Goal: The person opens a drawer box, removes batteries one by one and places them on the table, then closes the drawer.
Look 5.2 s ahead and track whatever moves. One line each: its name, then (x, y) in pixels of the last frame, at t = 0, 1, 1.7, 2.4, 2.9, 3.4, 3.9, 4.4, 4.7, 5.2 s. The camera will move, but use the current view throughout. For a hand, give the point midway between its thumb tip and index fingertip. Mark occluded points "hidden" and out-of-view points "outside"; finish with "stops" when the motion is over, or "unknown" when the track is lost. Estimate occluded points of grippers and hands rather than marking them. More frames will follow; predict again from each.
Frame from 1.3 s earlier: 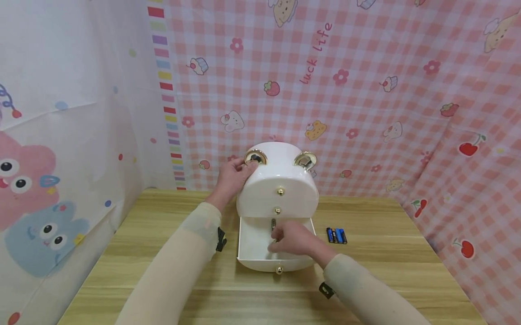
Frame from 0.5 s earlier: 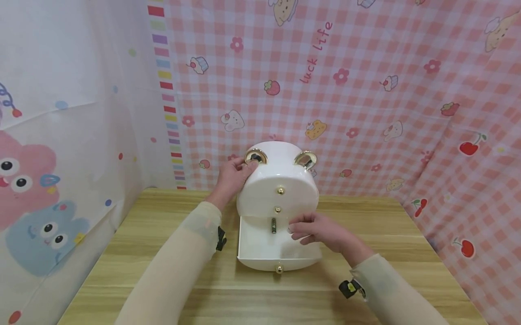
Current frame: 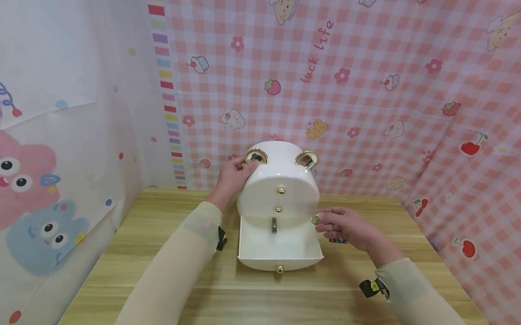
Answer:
light green battery: (315, 219) (342, 215) (347, 223) (352, 233) (350, 233) stops
right hand: (313, 215) (334, 213) (338, 217) (342, 226) (342, 227) (340, 228) (340, 228) (339, 229) (338, 228) (335, 222)

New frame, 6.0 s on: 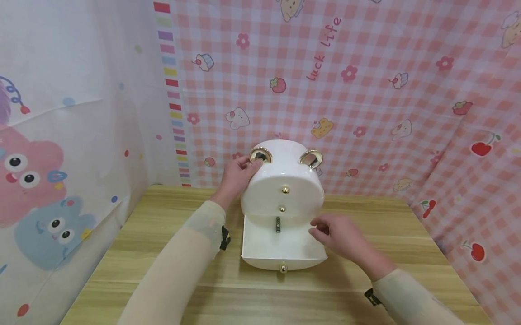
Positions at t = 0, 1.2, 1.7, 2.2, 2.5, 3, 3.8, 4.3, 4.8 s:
dark green battery: (278, 224) (278, 224) (278, 227) (278, 229) (278, 229) (278, 230) (280, 233) (292, 235) (317, 227)
right hand: (307, 226) (280, 228) (275, 227) (276, 227) (275, 231) (277, 233) (275, 237) (287, 234) (310, 227)

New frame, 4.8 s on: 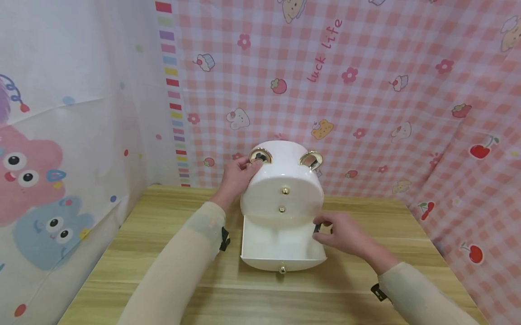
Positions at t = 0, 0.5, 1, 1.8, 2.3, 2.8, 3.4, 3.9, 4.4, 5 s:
dark green battery: (317, 228) (335, 225) (344, 225) (369, 234) (363, 236) (360, 236) stops
right hand: (310, 228) (326, 223) (334, 223) (359, 232) (353, 233) (350, 232) (347, 231) (347, 231) (347, 231) (340, 239)

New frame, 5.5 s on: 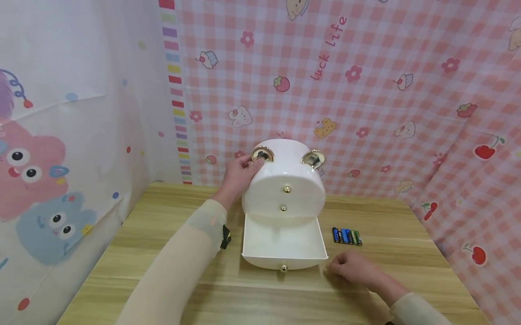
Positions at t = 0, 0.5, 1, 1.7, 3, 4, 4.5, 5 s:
white drawer with gold knob: (283, 244) (283, 244) (283, 244) (283, 243) (283, 232) (281, 224) stops
right hand: (327, 266) (300, 272) (283, 267) (278, 265) (278, 244) (275, 229) (276, 223) (276, 221)

